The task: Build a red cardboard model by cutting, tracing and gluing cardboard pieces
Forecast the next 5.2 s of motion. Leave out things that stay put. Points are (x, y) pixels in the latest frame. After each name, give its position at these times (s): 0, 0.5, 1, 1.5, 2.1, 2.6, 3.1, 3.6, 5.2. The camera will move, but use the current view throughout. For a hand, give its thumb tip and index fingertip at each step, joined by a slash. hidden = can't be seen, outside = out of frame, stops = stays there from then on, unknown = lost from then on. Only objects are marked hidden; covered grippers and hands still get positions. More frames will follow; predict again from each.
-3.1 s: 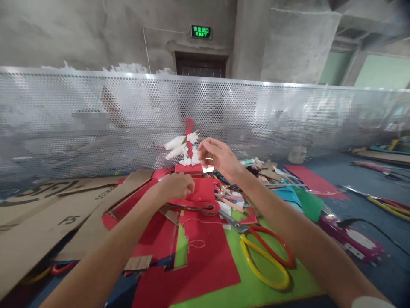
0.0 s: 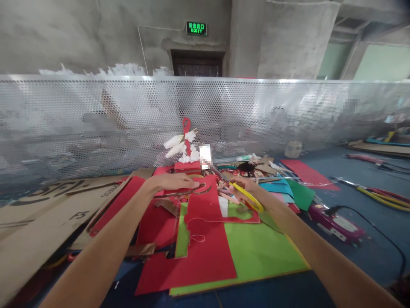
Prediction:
red cardboard model with long handle: (128, 200) (120, 199) (123, 196) (122, 196) (118, 194) (119, 196) (121, 197) (121, 202) (119, 201)
left hand: (201, 184)/(184, 194) (200, 180)/(182, 184) (200, 180)/(182, 183) (200, 182)/(182, 187) (200, 193)/(183, 192) (200, 196)/(183, 195) (199, 184)/(182, 186) (198, 167)/(184, 176) (198, 168)/(185, 177)
right hand: (224, 187)/(224, 189) (223, 200)/(224, 192) (223, 195)/(227, 191) (229, 195)/(231, 192) (232, 208)/(232, 194) (233, 203)/(239, 199) (232, 191)/(235, 189) (220, 195)/(222, 189) unknown

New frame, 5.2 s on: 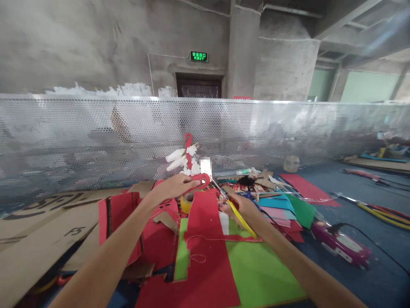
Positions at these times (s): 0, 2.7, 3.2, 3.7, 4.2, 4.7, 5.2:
scissors with yellow and red handles: hidden (209, 201) (208, 199) (209, 201) (214, 200) (218, 197) (225, 200)
red cardboard model with long handle: (122, 216) (119, 223) (118, 224) (117, 225) (116, 224) stops
left hand: (201, 182)/(187, 191) (190, 166)/(181, 178) unknown

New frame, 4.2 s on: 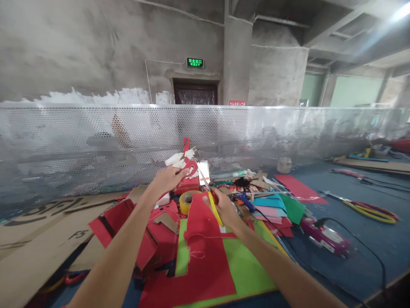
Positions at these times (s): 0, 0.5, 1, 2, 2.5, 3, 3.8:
scissors with yellow and red handles: (211, 199) (215, 197) (221, 200) (234, 233) stops
red cardboard model with long handle: (122, 224) (121, 221) (120, 222) (150, 218) (148, 229) stops
left hand: (189, 170)/(180, 184) (189, 173)/(179, 183) (189, 174)/(179, 183) (195, 210)/(191, 213) (175, 218)/(183, 211) (160, 217)/(173, 207) (176, 216)/(171, 211)
right hand: (205, 198)/(204, 190) (209, 196)/(209, 193) (214, 200)/(217, 201) (212, 210)/(215, 207) (209, 207)/(211, 207) (210, 212)/(212, 210) (209, 212)/(210, 212)

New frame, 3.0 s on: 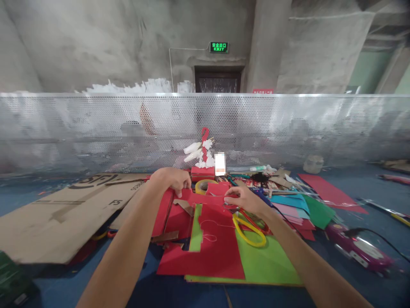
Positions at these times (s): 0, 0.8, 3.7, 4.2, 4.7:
red cardboard model with long handle: (167, 205) (169, 206) (170, 206) (167, 207) (166, 195)
left hand: (178, 198)/(189, 191) (192, 199)/(187, 194) (178, 199)/(188, 192) (181, 198)/(187, 191) (177, 188)/(182, 184)

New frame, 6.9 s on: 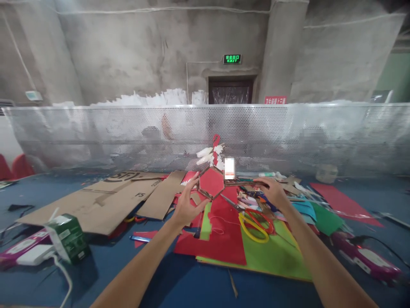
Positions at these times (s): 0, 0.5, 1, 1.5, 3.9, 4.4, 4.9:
red cardboard model with long handle: (211, 183) (227, 197) (229, 197) (229, 200) (245, 183) (241, 186) (242, 186)
small brown and red cardboard scrap: (198, 200) (198, 200) (198, 200) (198, 200) (198, 200) (198, 200) (189, 188)
left hand: (206, 200)/(196, 179) (221, 210)/(219, 191) (216, 198)/(219, 196) (219, 196)/(215, 201) unknown
right hand: (259, 184)/(253, 182) (228, 223)/(225, 177) (226, 218)/(225, 178) (227, 217)/(223, 181) (240, 197)/(247, 167) (236, 199)/(241, 170) (237, 199)/(243, 169)

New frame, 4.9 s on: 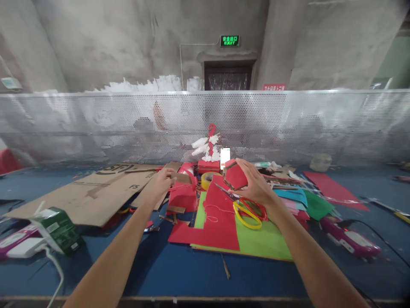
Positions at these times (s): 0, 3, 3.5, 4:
red cardboard model with long handle: (236, 175) (219, 179) (200, 182) (198, 185)
long brown cardboard strip: (151, 187) (187, 193) (186, 186) (184, 189)
left hand: (178, 179)/(176, 176) (184, 194)/(186, 191) (190, 196)/(188, 190) (188, 186)/(184, 179)
right hand: (231, 188)/(237, 158) (225, 195)/(205, 180) (208, 197)/(193, 214) (203, 199)/(189, 216)

